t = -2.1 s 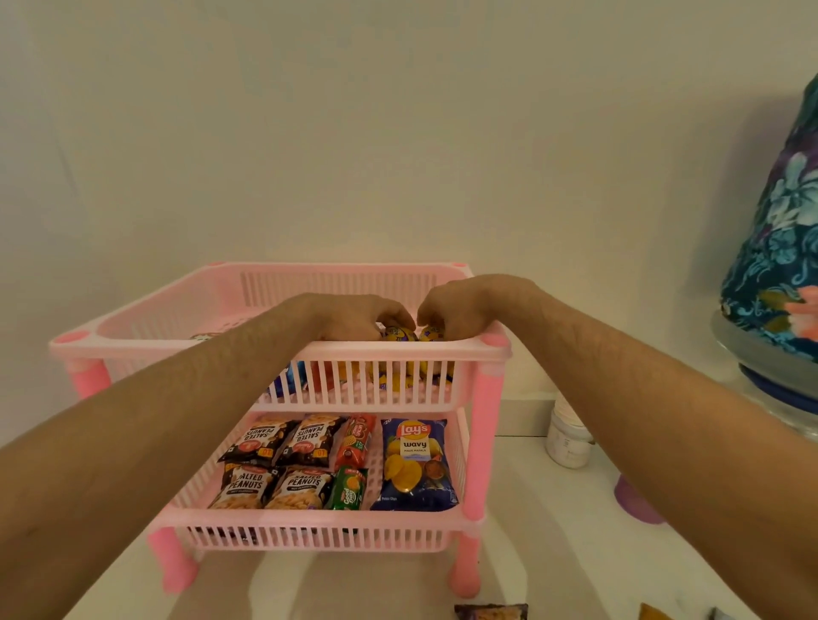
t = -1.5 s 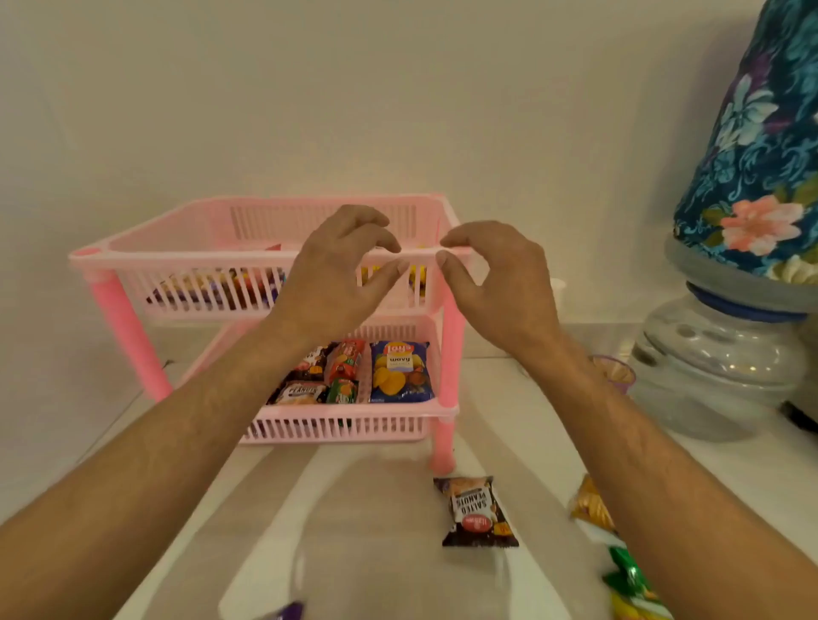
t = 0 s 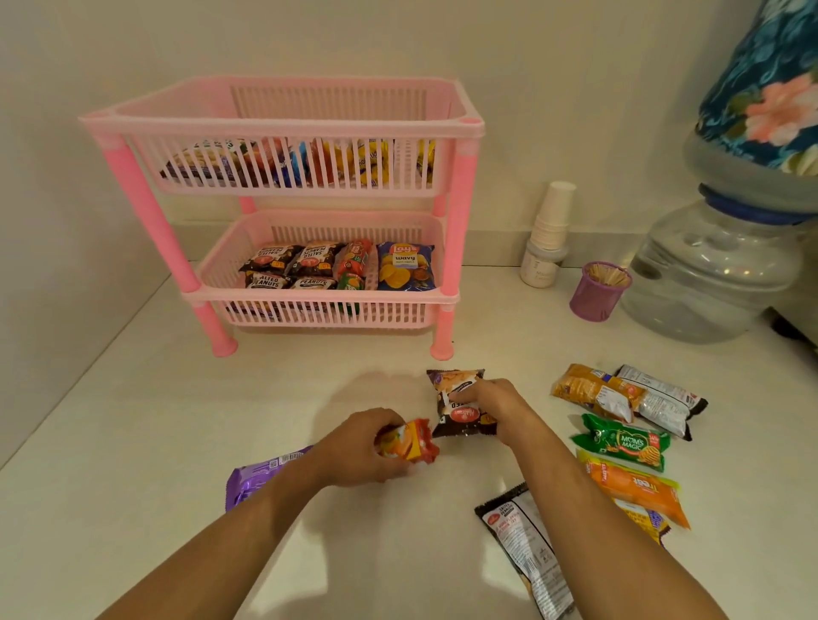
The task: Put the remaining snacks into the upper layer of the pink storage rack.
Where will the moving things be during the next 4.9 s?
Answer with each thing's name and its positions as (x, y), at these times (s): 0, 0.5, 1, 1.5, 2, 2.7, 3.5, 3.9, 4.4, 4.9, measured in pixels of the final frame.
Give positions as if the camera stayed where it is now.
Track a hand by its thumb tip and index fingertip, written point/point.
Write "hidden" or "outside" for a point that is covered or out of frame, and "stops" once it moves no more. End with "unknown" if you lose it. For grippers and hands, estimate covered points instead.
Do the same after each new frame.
red and yellow snack packet: (406, 441) (382, 339) (346, 128) (338, 23) (363, 81) (369, 134) stops
black salted peanuts packet: (460, 401) (454, 327) (444, 189) (431, 70) (417, 92) (405, 134) (412, 128) stops
left hand: (420, 465)/(408, 430) (397, 334)/(380, 321) (366, 108)/(331, 123) outside/(325, 17) (381, 68)/(355, 52) (389, 121)/(366, 124) (376, 118)/(365, 111) (418, 80)/(413, 72) (552, 237)/(561, 205) (577, 539)/(612, 472)
right hand: (450, 403)/(460, 398) (436, 318)/(459, 301) (428, 161)/(442, 151) (411, 26)/(450, 9) (412, 69)/(423, 52) (412, 117)/(412, 111) (396, 95)/(396, 84) (482, 32)/(492, 18) (605, 240)/(627, 224) (620, 432)/(628, 408)

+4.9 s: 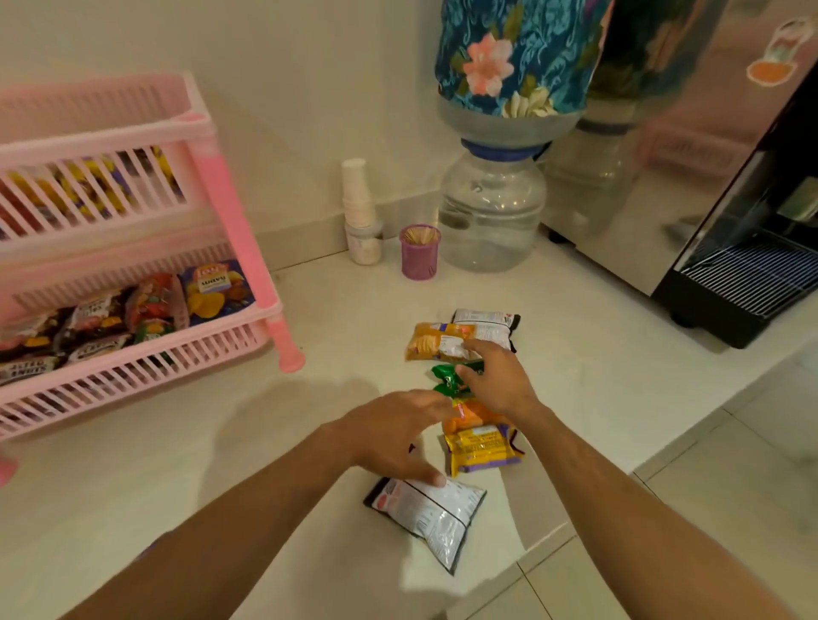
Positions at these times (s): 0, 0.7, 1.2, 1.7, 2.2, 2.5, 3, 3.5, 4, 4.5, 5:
black salted peanuts packet: (432, 513) (424, 514) (354, 450) (252, 375) outside outside outside outside outside outside outside
green biscuit packet: (452, 378) (446, 376) (426, 375) (331, 338) (127, 161) (2, 35) outside outside outside outside outside
left hand: (446, 482)/(460, 408) (413, 535)/(425, 466) (368, 455)/(362, 419) (266, 365)/(282, 348) outside/(12, 141) outside outside outside outside outside outside
right hand: (461, 370)/(462, 347) (462, 392)/(450, 351) (438, 391)/(430, 350) (340, 344)/(342, 323) (159, 165)/(168, 163) (27, 45)/(62, 67) outside/(25, 46) outside outside/(17, 136) outside/(21, 132) outside/(19, 134)

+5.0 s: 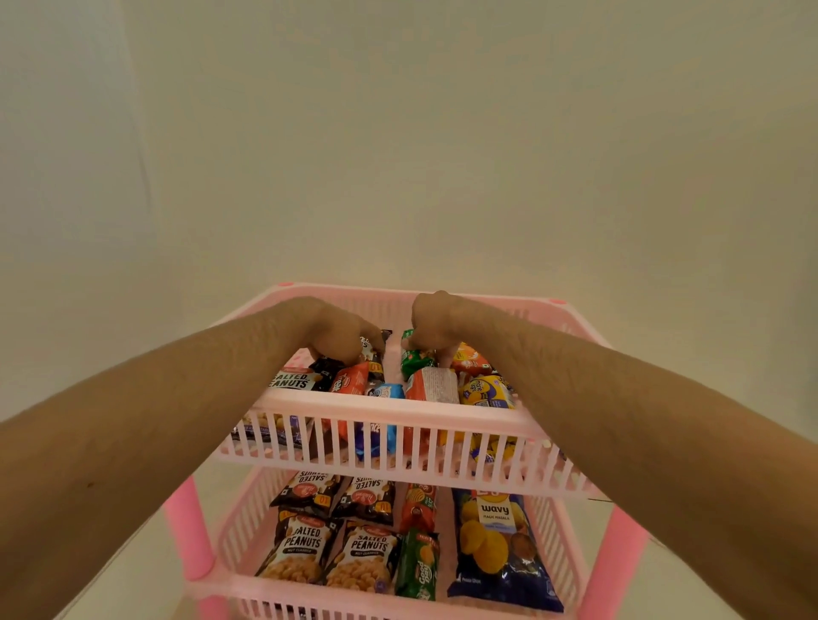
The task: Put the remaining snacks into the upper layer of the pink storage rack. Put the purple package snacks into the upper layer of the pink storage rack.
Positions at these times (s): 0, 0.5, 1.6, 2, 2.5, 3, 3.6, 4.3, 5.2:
purple snack packet: hidden hidden outside outside outside (244, 527) (304, 299) (313, 343) (313, 356)
left hand: (353, 362)/(384, 351) (363, 310)/(386, 296) outside outside outside (289, 522)/(263, 427) (325, 300)/(298, 284) (325, 345)/(307, 344) (330, 367)/(337, 339)
right hand: (404, 343)/(427, 343) (439, 309)/(437, 312) outside outside outside/(420, 597) (429, 423)/(453, 349) (425, 375)/(458, 405) (423, 376)/(450, 402) (516, 407)/(532, 359)

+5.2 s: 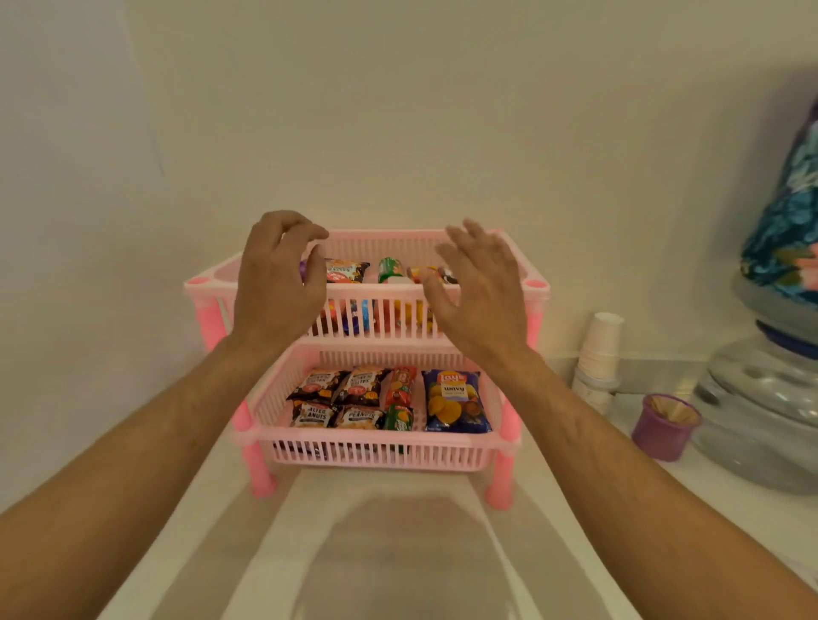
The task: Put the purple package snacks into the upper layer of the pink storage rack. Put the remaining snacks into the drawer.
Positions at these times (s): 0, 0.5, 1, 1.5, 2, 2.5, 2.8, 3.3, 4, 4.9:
left hand: (319, 255)/(322, 240) (493, 474)/(497, 449) outside outside outside outside outside outside outside outside
right hand: (432, 273)/(447, 249) (578, 468)/(598, 431) outside/(782, 597) outside outside outside outside outside outside unknown

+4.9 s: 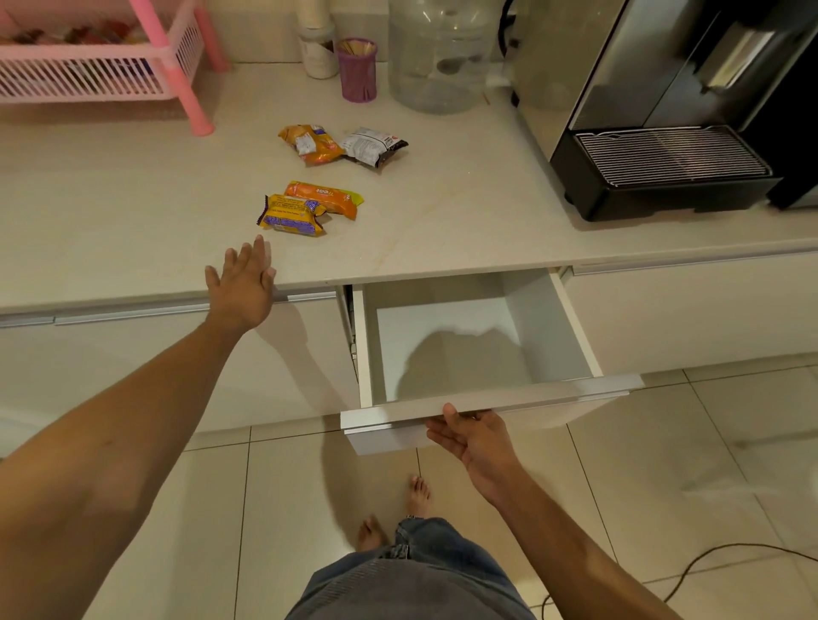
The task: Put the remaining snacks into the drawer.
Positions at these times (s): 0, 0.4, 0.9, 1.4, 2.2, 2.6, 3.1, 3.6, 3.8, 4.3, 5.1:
yellow and purple biscuit packet: (293, 215) (293, 215) (300, 212) (298, 212) (410, 289) (415, 344) (422, 361) (418, 375) (418, 373) (410, 366) (410, 366)
long orange biscuit packet: (323, 198) (323, 198) (323, 198) (319, 201) (452, 267) (473, 323) (440, 335) (441, 366) stops
left hand: (266, 268)/(254, 241) (284, 255)/(245, 222) (329, 224)/(267, 197) (314, 224)/(279, 204) (425, 309)/(404, 254) (413, 355)/(412, 319) (416, 363)/(410, 335) (414, 377)/(417, 338) (413, 381)/(420, 331) (413, 274)/(409, 261) (332, 143)/(309, 112)
right hand: (444, 407)/(437, 406) (441, 400)/(464, 427) (368, 225)/(376, 221) (339, 213)/(344, 207) (463, 291)/(464, 272) (483, 345)/(492, 335) (446, 349)/(455, 337) (438, 386)/(444, 341) (443, 374)/(452, 360) (440, 288)/(433, 286) (366, 138)/(385, 119)

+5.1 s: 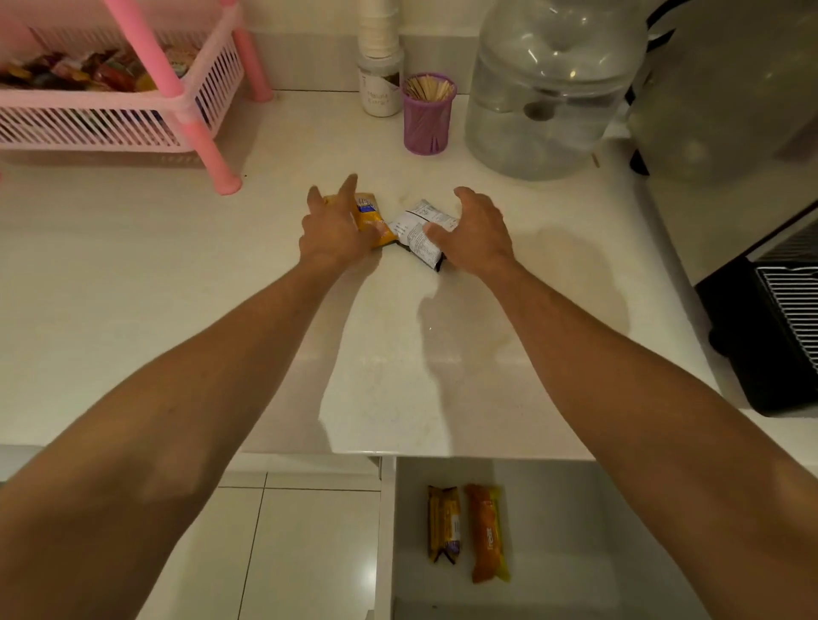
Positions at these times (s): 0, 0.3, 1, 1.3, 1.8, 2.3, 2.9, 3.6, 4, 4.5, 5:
orange-yellow snack pouch: (362, 219) (366, 232) (475, 407) (538, 499) (543, 537) (535, 520) (528, 540) (583, 606) stops
white and black snack pouch: (424, 231) (426, 238) (567, 411) (633, 533) (618, 540) (579, 515) (576, 536) (634, 584) stops
white drawer: (530, 543) (530, 543) (530, 543) (530, 543) (530, 543) (530, 543) (530, 543) (530, 543) (534, 576) (532, 554) (528, 499)
left hand: (381, 230)/(356, 185) (377, 250)/(375, 221) (496, 438)/(493, 395) (550, 544)/(563, 502) (552, 565)/(558, 521) (551, 551)/(546, 505) (510, 566)/(530, 503) outside outside outside (557, 586)/(517, 481)
right hand: (428, 229)/(456, 198) (423, 246)/(450, 235) (562, 423)/(580, 423) (629, 545)/(643, 533) (608, 544)/(624, 534) (576, 521)/(580, 476) (559, 542)/(572, 493) outside outside outside (595, 573)/(652, 485)

